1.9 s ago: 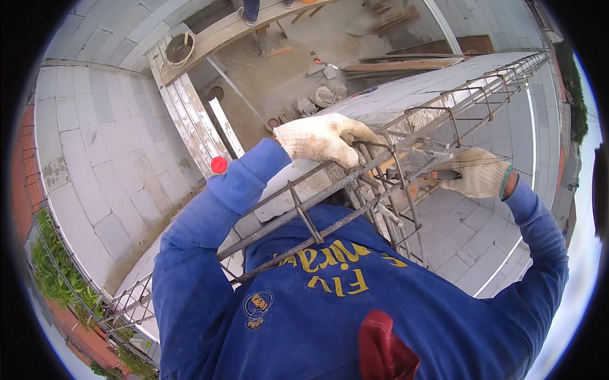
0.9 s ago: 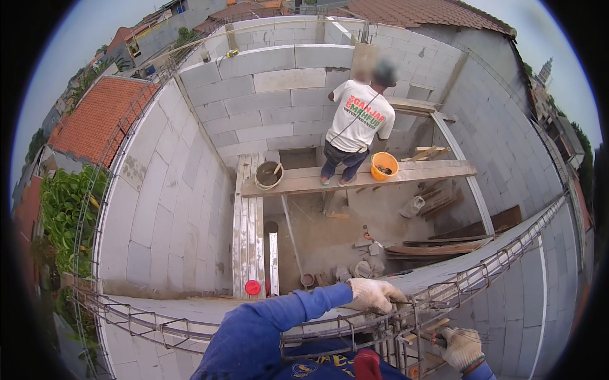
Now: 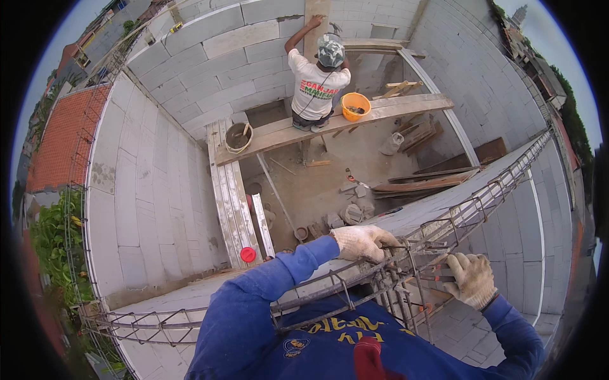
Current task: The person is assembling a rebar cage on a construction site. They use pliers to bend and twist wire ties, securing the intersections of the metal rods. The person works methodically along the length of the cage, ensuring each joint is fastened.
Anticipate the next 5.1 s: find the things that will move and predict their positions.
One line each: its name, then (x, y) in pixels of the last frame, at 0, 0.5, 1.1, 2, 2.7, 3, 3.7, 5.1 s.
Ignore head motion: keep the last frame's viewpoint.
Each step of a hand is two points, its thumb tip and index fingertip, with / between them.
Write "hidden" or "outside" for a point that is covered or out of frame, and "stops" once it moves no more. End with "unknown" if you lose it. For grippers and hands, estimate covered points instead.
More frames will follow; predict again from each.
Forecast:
pliers with orange-banded dark handles: (436, 276) (440, 280) (435, 279) (429, 274) (430, 279) (434, 282) (438, 281) (436, 290)
right hand: (449, 287)/(454, 264) (449, 292)/(449, 278) (456, 289)/(451, 280) (450, 275)/(447, 264) (448, 288)/(445, 270) (444, 288)/(446, 266) (450, 289)/(449, 276) (454, 297)/(448, 273)

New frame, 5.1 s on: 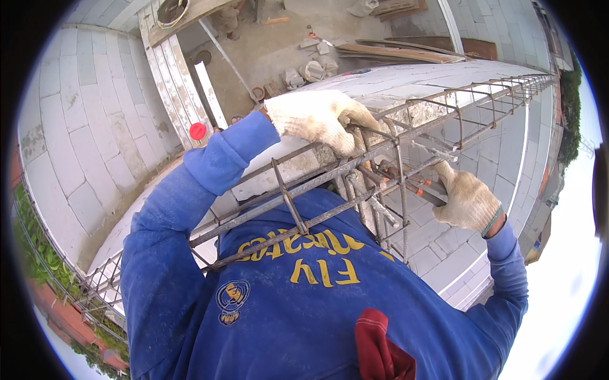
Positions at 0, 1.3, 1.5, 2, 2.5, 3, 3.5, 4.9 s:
pliers with orange-banded dark handles: (415, 187) (438, 65) (369, 12) (403, 35) (522, 107) (465, 132) stops
thin tie wire: hidden (510, 115) (423, 38) (249, 47) (295, 64) (283, 107) outside (320, 26)
left hand: (341, 153)/(373, 132) (404, 29)/(412, 24) outside outside outside outside unknown
right hand: (439, 208)/(435, 173) (450, 108)/(452, 67) (393, 60)/(390, 20) (428, 79)/(399, 48) (507, 125)/(510, 111) (524, 95)/(523, 58) (225, 17)/outside (345, 33)/(344, 22)

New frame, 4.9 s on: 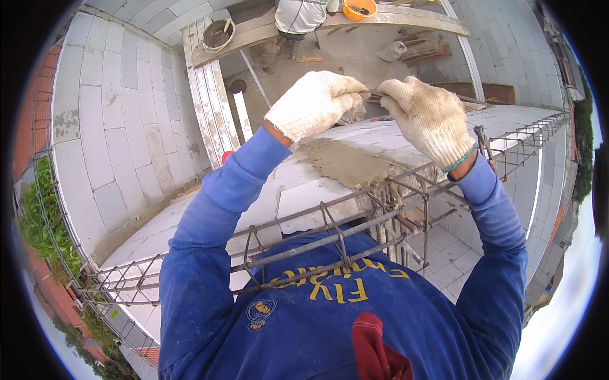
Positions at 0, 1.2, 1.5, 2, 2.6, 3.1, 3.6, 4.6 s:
thin tie wire: (373, 92) (397, 152) (389, 153) (380, 154) (383, 161) (367, 171) (371, 186) (369, 187)
left hand: (358, 99)/(364, 89) (366, 137)/(364, 126) (363, 172)/(364, 171) (356, 201)/(354, 193) (358, 203)/(353, 191) (359, 202)/(355, 190) (360, 206)/(361, 190) (357, 211)/(360, 207)
right hand: (393, 101)/(392, 91) (420, 139)/(419, 136) (408, 136)/(406, 134) (389, 138)/(388, 137) (395, 143)/(392, 143) (373, 154)/(369, 150) (385, 174)/(378, 177) (383, 176)/(378, 178)

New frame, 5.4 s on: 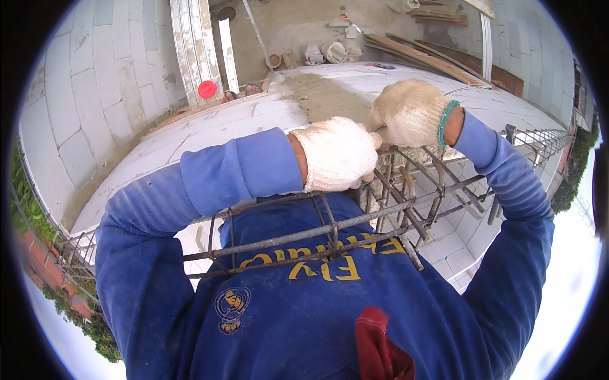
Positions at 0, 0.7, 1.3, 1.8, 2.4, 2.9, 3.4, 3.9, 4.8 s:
thin tie wire: (379, 141) (370, 153) (375, 121) (386, 116) (383, 56) (362, 29) (397, 41) (404, 107) (418, 136)
left hand: (361, 171)/(363, 162) (357, 187)/(355, 183) (369, 138)/(371, 131) (383, 131)/(384, 139) (365, 73)/(374, 71) (309, 13)/(316, 14) (397, 44)/(401, 43) (411, 101)/(412, 106) (383, 135)/(387, 133)
right hand: (390, 132)/(388, 122) (381, 140)/(380, 134) (384, 113)/(378, 102) (403, 109)/(400, 104) (405, 61)/(401, 52) (416, 71)/(408, 83) (412, 68)/(399, 77) (419, 80)/(400, 55) (447, 125)/(445, 124)

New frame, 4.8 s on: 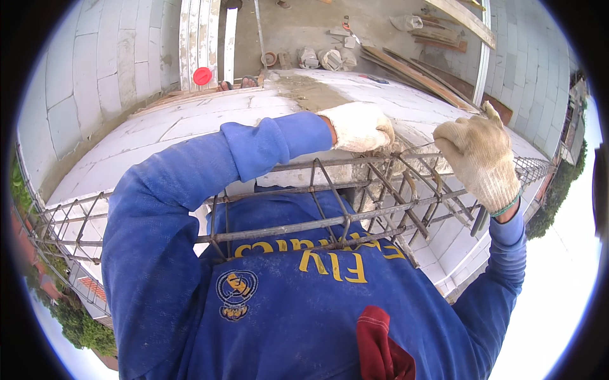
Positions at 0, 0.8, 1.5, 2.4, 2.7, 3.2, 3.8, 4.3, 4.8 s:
thin tie wire: (417, 146) (413, 115) (397, 150) (401, 167) (422, 108) (412, 97) (415, 75) (426, 131) (415, 154)
left hand: (383, 141)/(386, 141) (367, 137)/(376, 139) (361, 145)/(362, 145) (354, 155)/(359, 153) (383, 117)/(386, 112) (395, 103)/(400, 97) (380, 79)/(389, 74) (348, 112)/(353, 104) (390, 156)/(397, 148)
right hand: (447, 139)/(444, 138) (453, 98)/(452, 100) (424, 146)/(424, 142) (444, 182)/(428, 169) (466, 114)/(462, 110) (433, 92)/(435, 89) (440, 95)/(440, 90) (463, 128)/(458, 127) (447, 158)/(438, 156)

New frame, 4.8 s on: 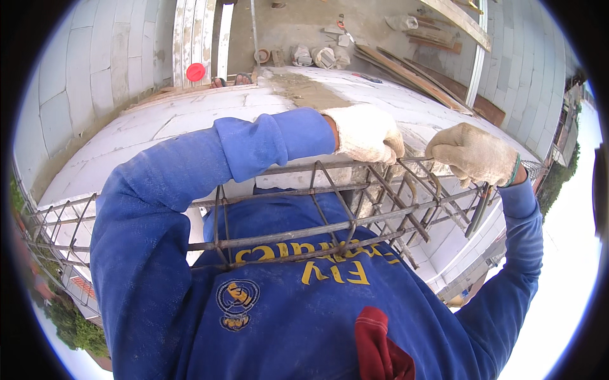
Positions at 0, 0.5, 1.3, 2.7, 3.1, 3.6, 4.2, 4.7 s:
thin tie wire: (414, 159) (412, 162) (423, 163) (403, 162) (402, 161) (398, 167) (395, 161) (398, 157)
left hand: (389, 159)/(396, 152) (396, 169)/(396, 162) (402, 164)/(404, 155) (369, 142)/(372, 138) (355, 159)/(361, 153) (356, 157)/(361, 152) (356, 159)/(363, 154) (360, 171)/(365, 158)
right hand: (445, 164)/(436, 161) (439, 170)/(432, 161) (441, 168)/(440, 162) (422, 162)/(431, 161) (425, 173)/(420, 172) (418, 169)/(418, 166) (412, 165)/(422, 167) (413, 166)/(421, 166)

